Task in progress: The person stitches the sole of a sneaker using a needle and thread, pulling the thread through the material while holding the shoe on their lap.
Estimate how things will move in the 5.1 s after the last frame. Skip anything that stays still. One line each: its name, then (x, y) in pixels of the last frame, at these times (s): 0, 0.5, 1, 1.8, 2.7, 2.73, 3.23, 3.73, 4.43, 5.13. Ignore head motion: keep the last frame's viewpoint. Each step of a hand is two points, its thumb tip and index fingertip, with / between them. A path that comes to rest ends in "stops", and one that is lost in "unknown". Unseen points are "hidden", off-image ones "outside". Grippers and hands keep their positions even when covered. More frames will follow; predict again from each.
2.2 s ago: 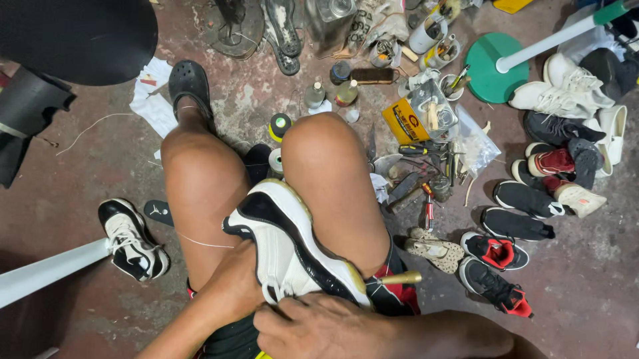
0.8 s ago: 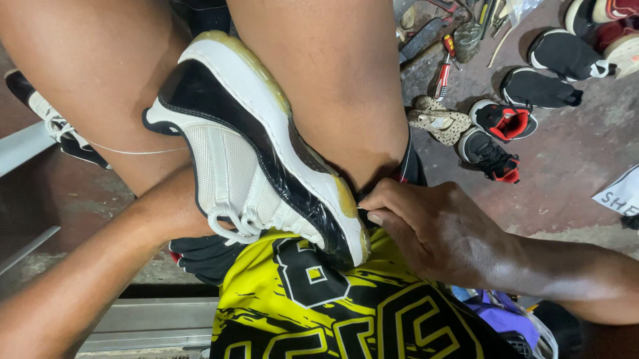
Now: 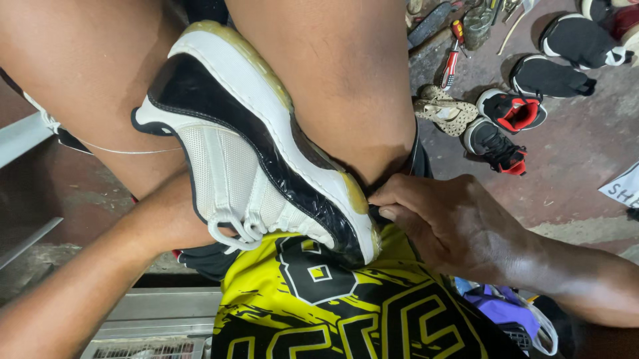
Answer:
white and black sneaker: (257, 148) (249, 143) (247, 137) (251, 149) (252, 149) (252, 152) (265, 163) (294, 171) (268, 180) (302, 194)
wooden-handled stitching awl: hidden hidden hidden (384, 190) (455, 215) (439, 228) (452, 239) (420, 213) (402, 227) (418, 278)
white stitching thread: (138, 152) (125, 153) (116, 141) (115, 149) (115, 152) (116, 152) (125, 142) (176, 152) (245, 197) (352, 267)
left hand: (254, 228)/(267, 182) (271, 221)/(284, 170) (247, 215)/(261, 176) (235, 228)/(245, 168) (190, 215)/(200, 180) (201, 211)/(207, 180) (198, 196)/(170, 220) outside (278, 308)/(300, 238) (272, 275)/(255, 144)
right hand: (389, 212)/(378, 198) (373, 213)/(371, 202) (375, 206)/(374, 194) (377, 209)/(419, 192) (431, 241)/(465, 215) (433, 248)/(461, 222) (439, 277)/(430, 252) (372, 249)/(375, 169) (349, 267)/(364, 177) (425, 268)/(420, 260)

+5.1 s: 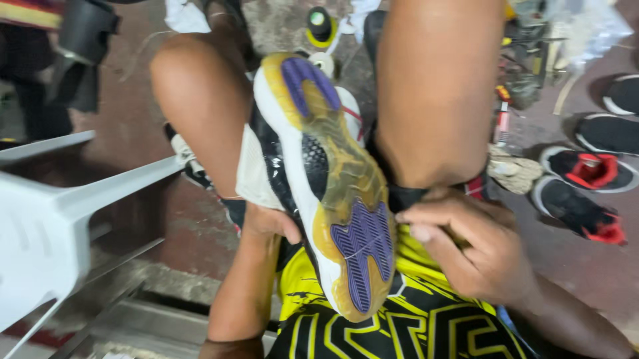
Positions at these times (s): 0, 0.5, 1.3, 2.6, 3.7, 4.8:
white and black sneaker: (324, 184) (313, 178) (309, 158) (298, 163) (295, 148) (314, 171)
wooden-handled stitching awl: (412, 236) (417, 265) (368, 203) hidden (387, 177) (396, 182)
white stitching thread: (364, 247) (344, 256) (228, 179) hidden (258, 188) (219, 172)
left hand: (294, 238)/(292, 145) (289, 234)/(288, 137) (329, 222)/(328, 167) (298, 206)/(289, 179) (232, 187)/(233, 189) (299, 194)/(306, 158)
right hand: (416, 227)/(408, 215) (384, 251)/(352, 240) (401, 214)/(375, 195) (404, 195)/(386, 182) (320, 216)/(306, 207) (412, 192)/(395, 181)

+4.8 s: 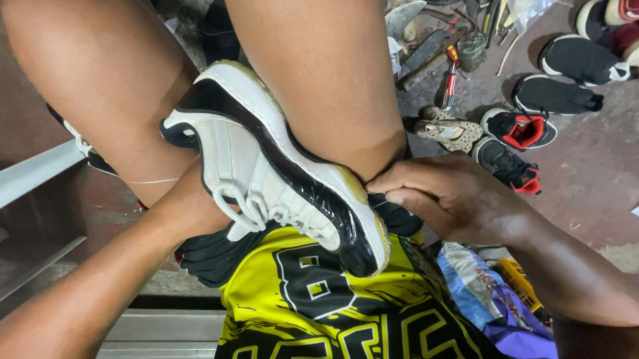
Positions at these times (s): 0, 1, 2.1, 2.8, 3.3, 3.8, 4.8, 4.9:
white and black sneaker: (278, 170) (271, 165) (265, 167) (258, 171) (268, 153) (268, 153) (253, 142) (251, 142)
wooden-handled stitching awl: (377, 193) hidden hidden (414, 171) (440, 173) (430, 192) (413, 192) (443, 171)
white stitching thread: (155, 181) (155, 182) (153, 184) (146, 184) (383, 185) (383, 179) (367, 199) (380, 179)
left hand: (261, 199)/(267, 154) (264, 205)/(278, 166) (255, 218)/(265, 179) (238, 216)/(248, 181) (273, 234)/(257, 199) (377, 180)/(374, 173) (365, 249)/(398, 120) (362, 247)/(390, 120)
right hand: (392, 199)/(373, 186) (394, 196)/(370, 179) (383, 200)/(367, 180) (385, 198)/(433, 180) (401, 189)/(457, 181) (388, 210)/(384, 191) (368, 186)/(374, 179) (411, 153)/(415, 147)

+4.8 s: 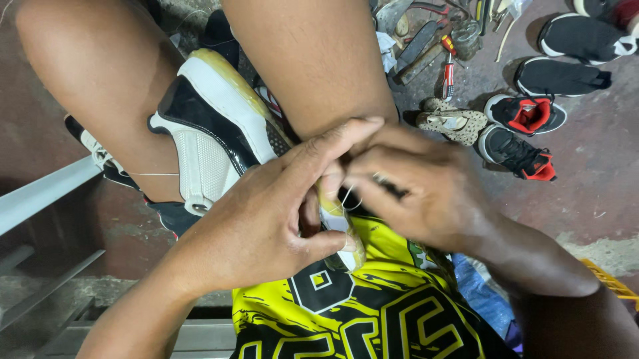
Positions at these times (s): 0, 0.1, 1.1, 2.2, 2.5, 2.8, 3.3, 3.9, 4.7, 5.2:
white and black sneaker: (235, 145) (232, 145) (236, 142) (235, 137) (259, 163) (248, 162) (242, 156) (254, 169) (257, 177) (252, 178)
wooden-handled stitching awl: (389, 185) (422, 162) (383, 160) (383, 199) (414, 177) (365, 185) (359, 188) hidden hidden (380, 124)
white stitching thread: (347, 194) (360, 174) (337, 170) (358, 196) (375, 177) (169, 213) (144, 174) (364, 156) (390, 146) (383, 103)
left hand: (348, 245)/(370, 114) (345, 243)/(361, 114) (361, 230)/(352, 96) (357, 211)/(381, 117) (147, 174)/(155, 162) (189, 205)/(151, 228) (32, 190)/(19, 198) (215, 206)/(219, 182) (224, 229)/(222, 174) (225, 230)/(214, 161)
right hand: (351, 182)/(356, 174) (394, 146)/(397, 140) (344, 178)/(357, 167) (376, 220)/(365, 175) (401, 200)/(387, 151) (332, 230)/(337, 162) (330, 232)/(333, 165) (404, 221)/(393, 138) (429, 127)/(420, 150) (357, 142)/(365, 164)

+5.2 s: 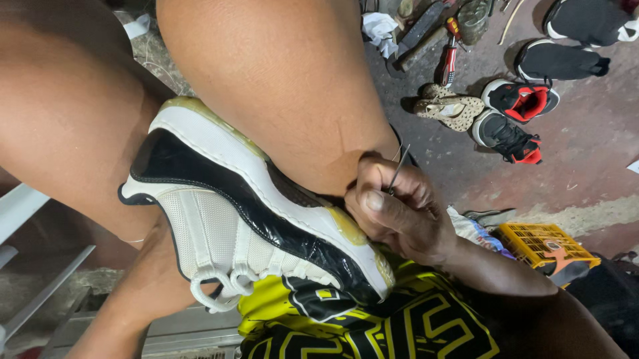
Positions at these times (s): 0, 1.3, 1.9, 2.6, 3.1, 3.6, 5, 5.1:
white and black sneaker: (255, 209) (287, 237) (283, 245) (275, 257) (262, 254) (256, 248) (238, 226) (246, 226)
wooden-handled stitching awl: (395, 175) hidden (504, 192) hidden hidden hidden hidden hidden
white stitching thread: (398, 153) (432, 266) (401, 254) (383, 257) (367, 263) (361, 257) (385, 220) (385, 220)
left hand: (233, 271)/(213, 196) (344, 345)/(336, 297) (363, 355)/(327, 321) (345, 356)/(352, 312) (338, 353)/(342, 305) (334, 349)/(340, 301) (248, 355)/(228, 272) (251, 357)/(244, 264)
right hand: (372, 198)/(380, 214) (575, 181)/(557, 200) (517, 158)/(480, 154) (407, 299)/(384, 299) (387, 295)/(355, 294) (389, 295)/(357, 292) (414, 268)/(382, 259) (408, 258)/(381, 251)

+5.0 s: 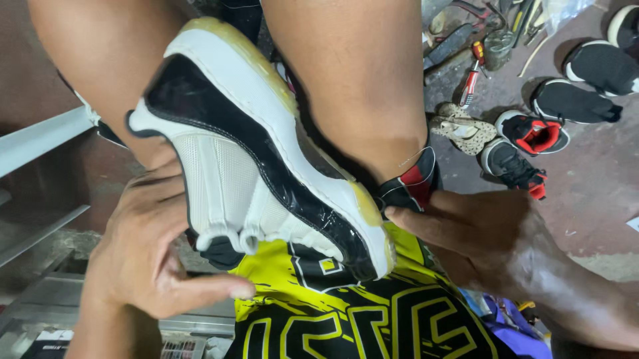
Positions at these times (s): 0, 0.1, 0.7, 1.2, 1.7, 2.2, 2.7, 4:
white and black sneaker: (262, 155) (269, 158) (279, 157) (272, 148) (321, 158) (286, 189) (282, 182) (292, 166)
wooden-handled stitching awl: hidden hidden hidden hidden hidden hidden (404, 236) (406, 199)
white stitching thread: (404, 177) (404, 177) (404, 177) (404, 177) (404, 177) (249, 195) (280, 207) (173, 177)
left hand: (253, 286)/(244, 200) (255, 291)/(259, 198) (316, 251)/(331, 217) (318, 233)/(338, 218) (260, 252)/(231, 202) (236, 226)/(217, 194) (215, 197)/(236, 209) (285, 206)/(297, 155)
right hand: (426, 235)/(399, 214) (419, 226)/(398, 208) (413, 244)/(382, 211) (401, 234)/(392, 224) (418, 196)/(418, 188) (358, 286)/(346, 233) (307, 277)/(291, 267) (424, 202)/(413, 194)

